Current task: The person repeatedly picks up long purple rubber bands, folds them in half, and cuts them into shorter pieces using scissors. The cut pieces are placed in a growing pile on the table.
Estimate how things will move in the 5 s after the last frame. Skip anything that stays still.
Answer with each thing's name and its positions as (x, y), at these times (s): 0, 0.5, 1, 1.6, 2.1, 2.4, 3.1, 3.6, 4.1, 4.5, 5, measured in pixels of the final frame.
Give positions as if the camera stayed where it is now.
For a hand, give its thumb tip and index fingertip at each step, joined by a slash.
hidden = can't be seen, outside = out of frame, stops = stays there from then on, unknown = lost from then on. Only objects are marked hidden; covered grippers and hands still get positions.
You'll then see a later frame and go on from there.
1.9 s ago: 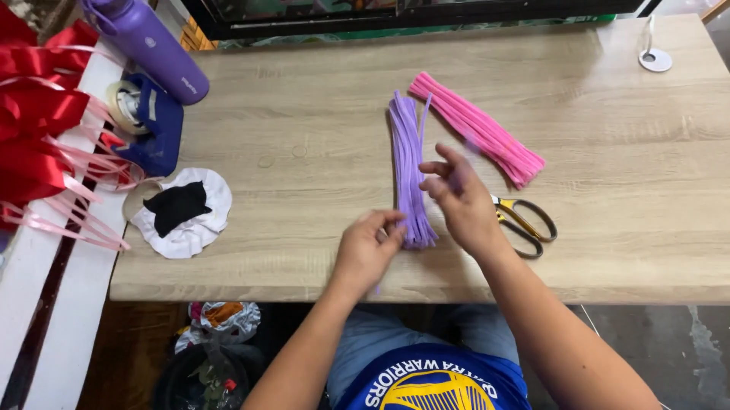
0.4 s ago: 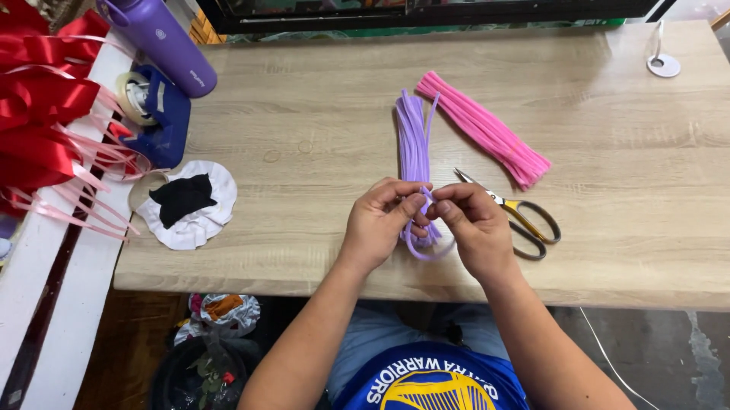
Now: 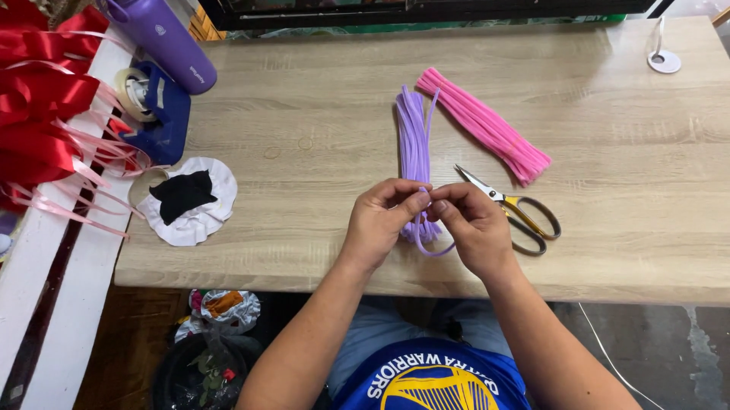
bundle of purple pipe cleaners: (414, 163) (414, 163) (414, 163) (414, 163) (414, 163) (414, 163) (414, 163) (414, 163) (387, 164) (371, 167) (371, 167)
purple pipe cleaner: (431, 253) (411, 198) (411, 198) (416, 203) (416, 202) (419, 199) (438, 226) (455, 228) (476, 214) (441, 214) (416, 214)
left hand: (428, 194)/(425, 184) (377, 167)/(379, 162) (375, 168)/(377, 164) (375, 176)/(377, 176) (373, 179)/(373, 180) (375, 184)/(377, 185) (398, 240)/(399, 223) (403, 217)/(409, 226) (381, 192)/(369, 162) (445, 225)/(444, 236) (418, 215)/(427, 219)
right hand: (436, 201)/(432, 191) (438, 222)/(440, 200) (442, 221)/(443, 201) (457, 224)/(452, 211) (450, 225)/(451, 211) (461, 214)/(461, 207) (480, 229)/(483, 214) (501, 229)/(505, 216) (527, 221)/(530, 212) (468, 207)/(466, 194) (523, 238)/(532, 228)

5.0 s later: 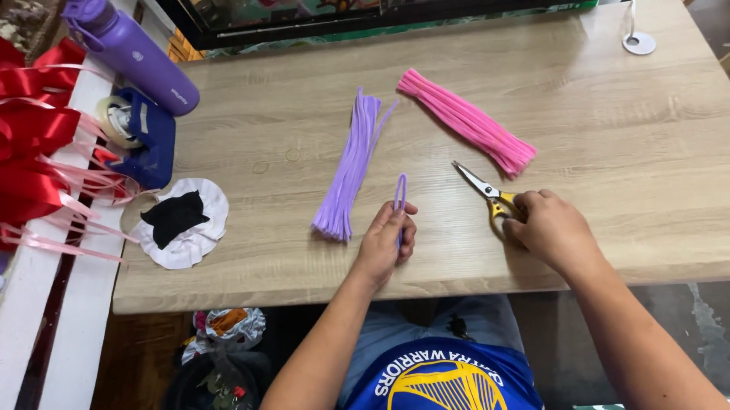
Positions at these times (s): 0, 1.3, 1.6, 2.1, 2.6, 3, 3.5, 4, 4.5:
bundle of purple pipe cleaners: (352, 166) (352, 166) (352, 166) (352, 166) (348, 166) (346, 168) (324, 164) (326, 149) (326, 149)
yellow-handled scissors: (498, 200) (429, 217) (447, 213) (509, 205) (501, 205) (497, 197) stops
purple pipe cleaner: (400, 208) (402, 197) (402, 194) (409, 175) stops
purple pipe cleaner: hidden hidden hidden hidden hidden hidden (390, 157) (410, 193) (442, 214)
left hand: (403, 210)/(412, 213) (406, 202)/(416, 201) (404, 200)/(415, 201) (403, 173)/(396, 154) (361, 182)/(342, 172) (355, 183)/(338, 172) (344, 176)/(329, 168) (357, 139)/(365, 136) (339, 185)/(347, 175)
right hand: (509, 223)/(517, 213) (445, 222)/(417, 241) (444, 225)/(438, 236) (509, 227)/(527, 205) (509, 208)/(515, 198) (380, 164)/(386, 153) (382, 146)/(379, 147) (403, 194)/(393, 183) (519, 239)/(489, 216)

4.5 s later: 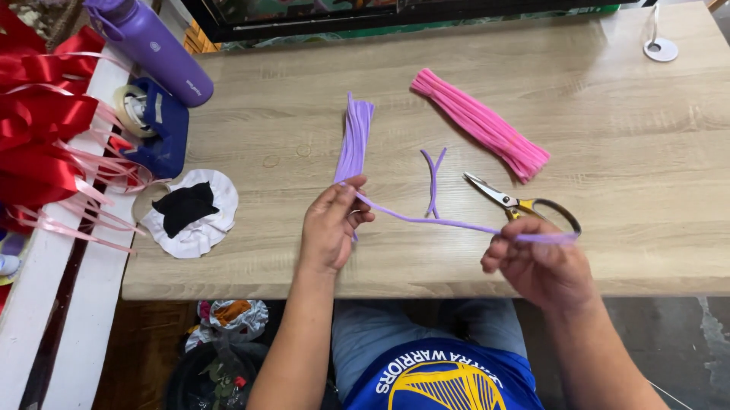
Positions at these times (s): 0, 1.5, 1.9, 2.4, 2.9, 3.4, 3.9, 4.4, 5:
yellow-handled scissors: (519, 208) (519, 208) (519, 208) (519, 208) (519, 208) (519, 208) (510, 216) (435, 261) (433, 242)
purple pipe cleaner: (456, 223) (415, 206) (414, 204) (413, 204) (409, 237) (410, 223) (396, 215) (391, 206) (406, 212)
left hand: (351, 189)/(359, 178) (372, 183)/(377, 177) (366, 193)/(370, 187) (363, 198)/(367, 191) (409, 234)/(400, 196) (411, 222)/(422, 226) (400, 211)/(412, 214) (392, 204)/(404, 204) (407, 211)/(418, 219)
right hand: (536, 253)/(505, 228) (449, 223)/(449, 224) (456, 217)/(462, 203) (458, 216)/(462, 205) (453, 234)/(448, 227) (488, 216)/(488, 197) (520, 236)/(532, 227) (449, 273)/(431, 276) (444, 247)/(427, 256)

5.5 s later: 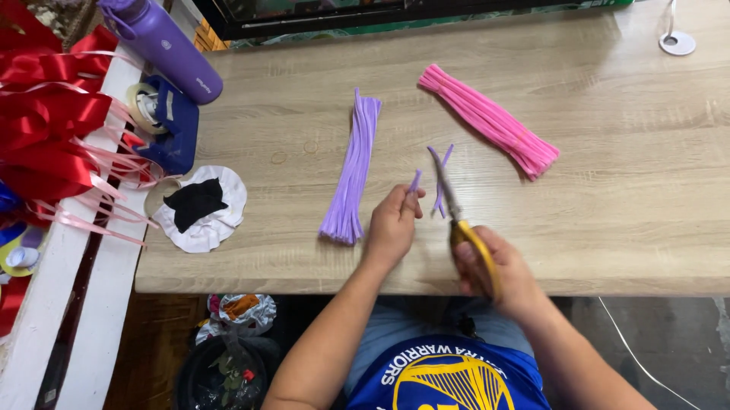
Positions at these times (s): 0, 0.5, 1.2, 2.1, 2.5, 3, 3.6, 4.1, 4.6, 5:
yellow-handled scissors: (459, 225) (545, 206) stops
purple pipe cleaner: (411, 195) (433, 178) stops
purple pipe cleaner: hidden hidden hidden (333, 154) (377, 162) (468, 230) (472, 224) (470, 244) (444, 245) (434, 266)
left hand: (411, 193)/(422, 197) (425, 173)/(416, 157) (363, 173)/(351, 172) (340, 155)/(337, 156) (374, 185)/(387, 164) (425, 258)/(434, 252) (391, 241)/(391, 226) (402, 224)/(407, 216) (427, 220)/(430, 205) (427, 214)/(427, 205)
right hand: (458, 242)/(455, 250) (541, 230)/(553, 226) (493, 214)/(495, 200) (464, 231)/(460, 224) (463, 217)/(458, 210) (520, 189)/(507, 185) (553, 185)/(545, 177) (518, 185)/(517, 176) (431, 227)/(433, 217) (431, 229)/(437, 219)

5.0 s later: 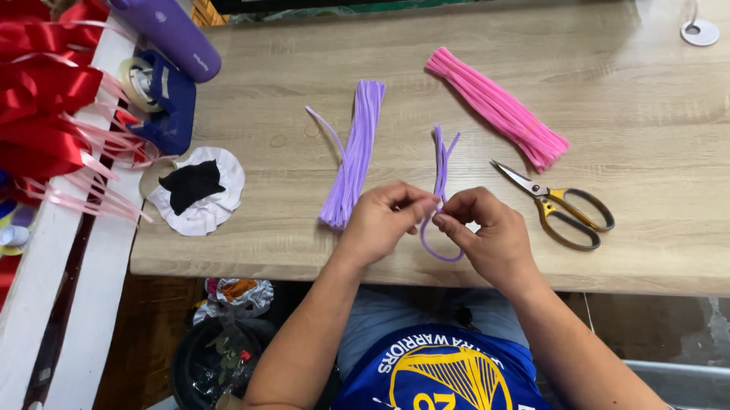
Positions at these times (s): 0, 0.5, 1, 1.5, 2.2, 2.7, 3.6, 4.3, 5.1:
yellow-handled scissors: (547, 198) (547, 198) (547, 198) (547, 198) (547, 198) (551, 202) (460, 238) (481, 227) (535, 202)
purple pipe cleaner: (439, 256) (428, 204) (423, 200) (433, 199) (446, 241) (417, 218) (428, 202) (423, 202) (432, 167)
left hand: (435, 203)/(436, 193) (395, 167)/(398, 166) (381, 170)/(386, 172) (385, 180)/(390, 181) (441, 243)/(447, 256) (423, 199)/(437, 205) (430, 201)/(441, 202) (422, 204)/(433, 204) (409, 176)/(409, 159)
right hand: (438, 219)/(445, 208) (449, 231)/(451, 211) (465, 228)/(464, 214) (481, 217)/(485, 207) (465, 237)/(460, 228) (555, 221)/(574, 207) (478, 247)/(454, 255) (482, 238)/(469, 246) (538, 221)/(555, 208)

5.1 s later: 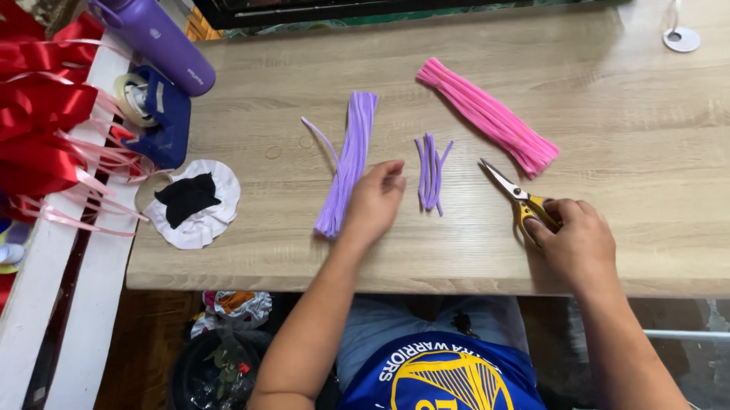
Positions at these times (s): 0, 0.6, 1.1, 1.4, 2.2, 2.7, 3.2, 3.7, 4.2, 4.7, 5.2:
purple pipe cleaner: (339, 166) (323, 147) (465, 223) (476, 225) (469, 217) (444, 278) (446, 271) (432, 214) (421, 207) (413, 204) (422, 204)
left hand: (403, 180)/(403, 163) (329, 145)/(328, 149) (444, 239)/(446, 230) (425, 241)/(428, 234) (378, 229)/(385, 221) (421, 219)/(419, 199) (428, 217)/(430, 203) (400, 180)/(400, 173) (379, 174)/(380, 169) (369, 174)/(369, 172) (371, 193)/(372, 190)
right hand: (531, 221)/(546, 209) (498, 222)/(500, 213) (525, 196)/(497, 187) (538, 200)/(530, 198) (554, 191)/(549, 189) (460, 230)/(465, 208) (437, 228)/(437, 220) (445, 239)/(447, 214) (461, 231)/(461, 214) (447, 232)/(455, 215) (481, 209)/(474, 203)

